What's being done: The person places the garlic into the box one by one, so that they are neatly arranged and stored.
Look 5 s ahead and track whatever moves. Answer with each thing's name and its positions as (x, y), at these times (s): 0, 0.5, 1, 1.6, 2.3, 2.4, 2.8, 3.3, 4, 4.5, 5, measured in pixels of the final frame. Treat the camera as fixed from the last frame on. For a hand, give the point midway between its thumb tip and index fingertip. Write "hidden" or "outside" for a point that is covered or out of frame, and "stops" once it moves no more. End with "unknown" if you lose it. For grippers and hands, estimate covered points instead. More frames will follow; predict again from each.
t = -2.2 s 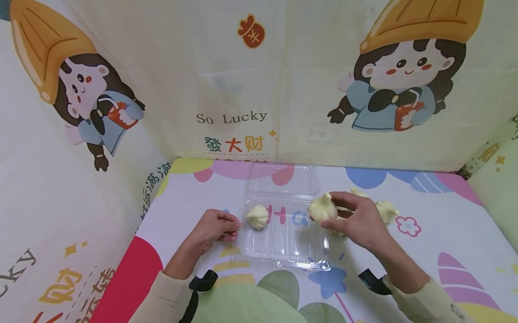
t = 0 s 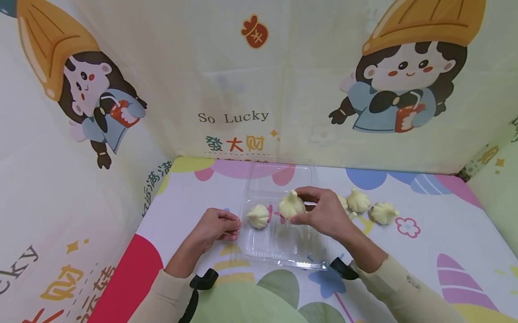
white garlic bulb: (291, 206) (287, 208) (282, 209) (281, 211) (280, 212) (280, 212) (279, 213) (278, 214) (277, 216) stops
right hand: (290, 208) (285, 209) (280, 210) (278, 212) (277, 215) (277, 215) (277, 216) (277, 217) stops

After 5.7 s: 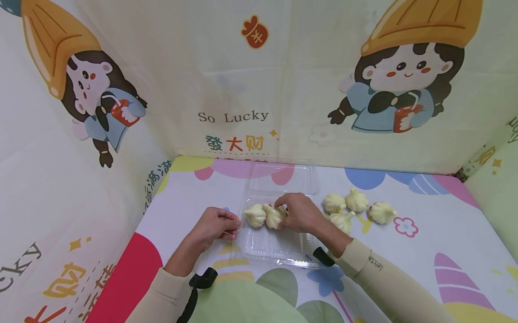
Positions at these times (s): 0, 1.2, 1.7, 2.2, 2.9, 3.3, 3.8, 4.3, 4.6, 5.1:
right hand: (276, 220) (309, 206) (330, 208) (347, 214) (348, 225) (341, 230) (343, 231) (346, 229) (347, 228) (345, 224)

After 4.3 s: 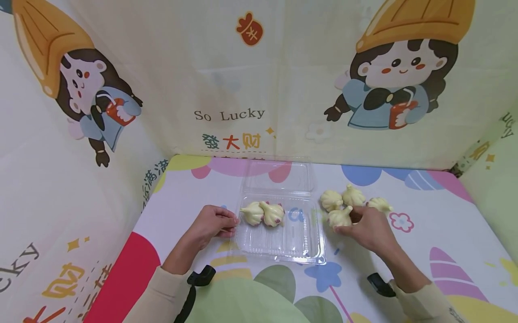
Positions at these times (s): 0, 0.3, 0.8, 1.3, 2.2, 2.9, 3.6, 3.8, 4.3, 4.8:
white garlic bulb: (339, 218) (340, 217) (339, 214) (332, 212) (315, 210) (306, 210) (302, 211) (301, 211) (299, 211) (297, 212)
right hand: (342, 225) (343, 224) (342, 221) (335, 221) (316, 214) (306, 213) (301, 213) (300, 214) stops

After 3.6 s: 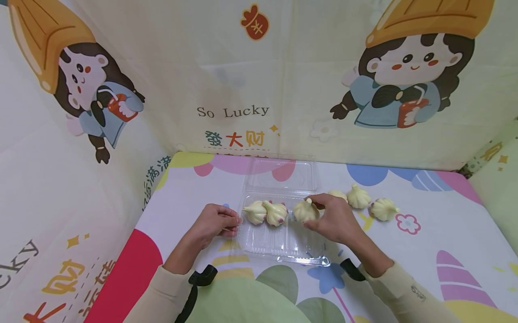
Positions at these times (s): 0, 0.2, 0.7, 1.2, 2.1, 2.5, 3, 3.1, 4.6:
right hand: (305, 213) (304, 214) (302, 216) (301, 216) (301, 218) (301, 217) (301, 214) (301, 213) (330, 206)

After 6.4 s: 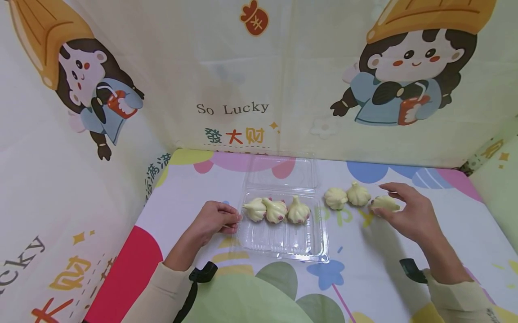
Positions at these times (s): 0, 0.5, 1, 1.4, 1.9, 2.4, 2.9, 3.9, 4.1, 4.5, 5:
right hand: (381, 200) (388, 201) (391, 205) (388, 207) (383, 209) (385, 207) (385, 206) (383, 204) (382, 204) (381, 205) (378, 205)

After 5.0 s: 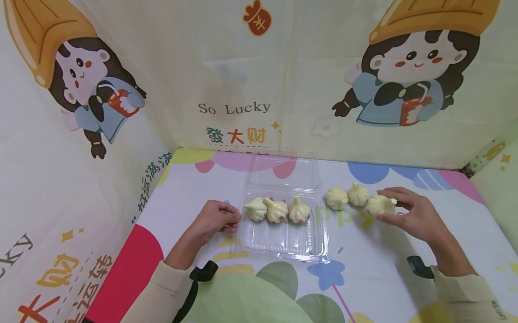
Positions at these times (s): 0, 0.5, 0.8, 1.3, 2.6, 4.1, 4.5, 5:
white garlic bulb: (380, 205) (375, 206) (371, 208) (365, 210) (345, 213) (316, 217) (311, 217) (303, 218)
right hand: (379, 206) (373, 207) (371, 208) (364, 211) (341, 214) (312, 218) (307, 218) (300, 220)

